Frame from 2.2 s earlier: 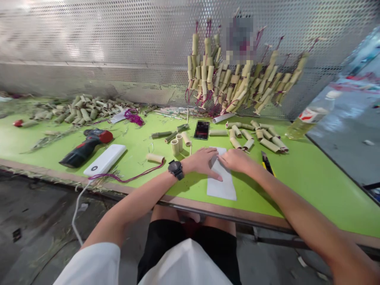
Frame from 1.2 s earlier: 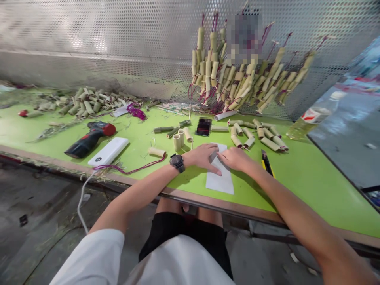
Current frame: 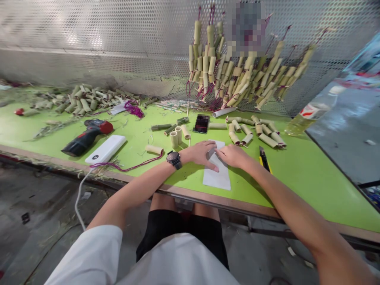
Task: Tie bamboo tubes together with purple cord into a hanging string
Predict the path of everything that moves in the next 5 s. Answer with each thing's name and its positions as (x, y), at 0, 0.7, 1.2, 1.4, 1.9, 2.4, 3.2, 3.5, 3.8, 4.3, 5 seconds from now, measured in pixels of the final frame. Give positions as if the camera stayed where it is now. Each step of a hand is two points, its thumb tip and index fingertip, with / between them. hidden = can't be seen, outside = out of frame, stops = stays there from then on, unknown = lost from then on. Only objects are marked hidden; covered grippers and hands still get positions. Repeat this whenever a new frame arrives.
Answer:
right hand: (215, 150)/(222, 159) (216, 149)/(222, 155) (218, 149)/(225, 154) (213, 153)/(220, 160) (215, 153)/(222, 160) (210, 156)/(217, 164) (217, 151)/(224, 159) (221, 148)/(228, 155) (221, 147)/(229, 155) (211, 156)/(219, 164) (209, 158)/(219, 168)

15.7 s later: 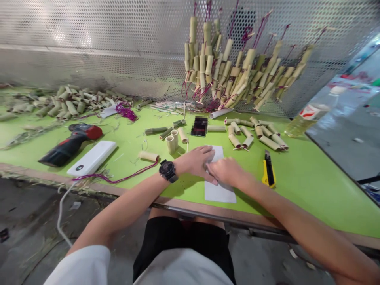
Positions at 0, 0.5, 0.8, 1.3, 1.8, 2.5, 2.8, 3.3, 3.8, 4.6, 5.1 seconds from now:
short bamboo peg: hidden hidden hidden hidden hidden (221, 157) (223, 157) (221, 156) (216, 154) (216, 152) hidden
left hand: (217, 184)/(215, 151) (216, 183)/(215, 151) (214, 180)/(213, 148) (214, 179)/(212, 147) (211, 181)/(211, 148) (224, 162)/(215, 160) (225, 163)/(217, 160) (223, 158)/(216, 162) (218, 160)/(211, 157) (219, 167)/(212, 158) (189, 129)/(199, 132)
right hand: (212, 163)/(217, 167) (215, 162)/(219, 167) (215, 163)/(219, 168) (219, 157)/(222, 162) (224, 153)/(227, 159) (219, 145)/(226, 160) (219, 146)/(220, 160) (218, 146)/(223, 160) (213, 147)/(220, 157) (213, 149)/(220, 158) (213, 152)/(218, 160)

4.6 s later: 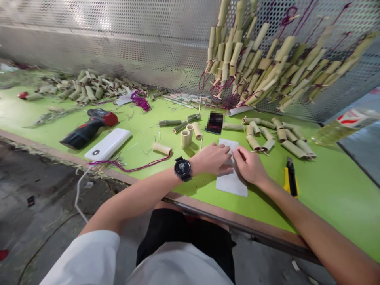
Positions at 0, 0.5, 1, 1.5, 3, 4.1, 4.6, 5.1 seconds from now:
long thin bamboo stick: (201, 144) (201, 144) (201, 144) (201, 144) (255, 145) (274, 146) (291, 146) (269, 152)
left hand: (233, 170)/(226, 159) (208, 126)/(218, 130) (187, 148)/(180, 157) (182, 137)/(179, 133) (231, 152)/(225, 158) (236, 182)/(229, 154) (231, 186)/(228, 152) (238, 190)/(236, 151)
right hand: (231, 150)/(237, 161) (229, 153)/(233, 162) (228, 154)/(227, 162) (226, 157)/(221, 157) (236, 151)/(227, 145) (258, 138)/(253, 145) (263, 132)/(253, 145) (234, 149)/(238, 165)

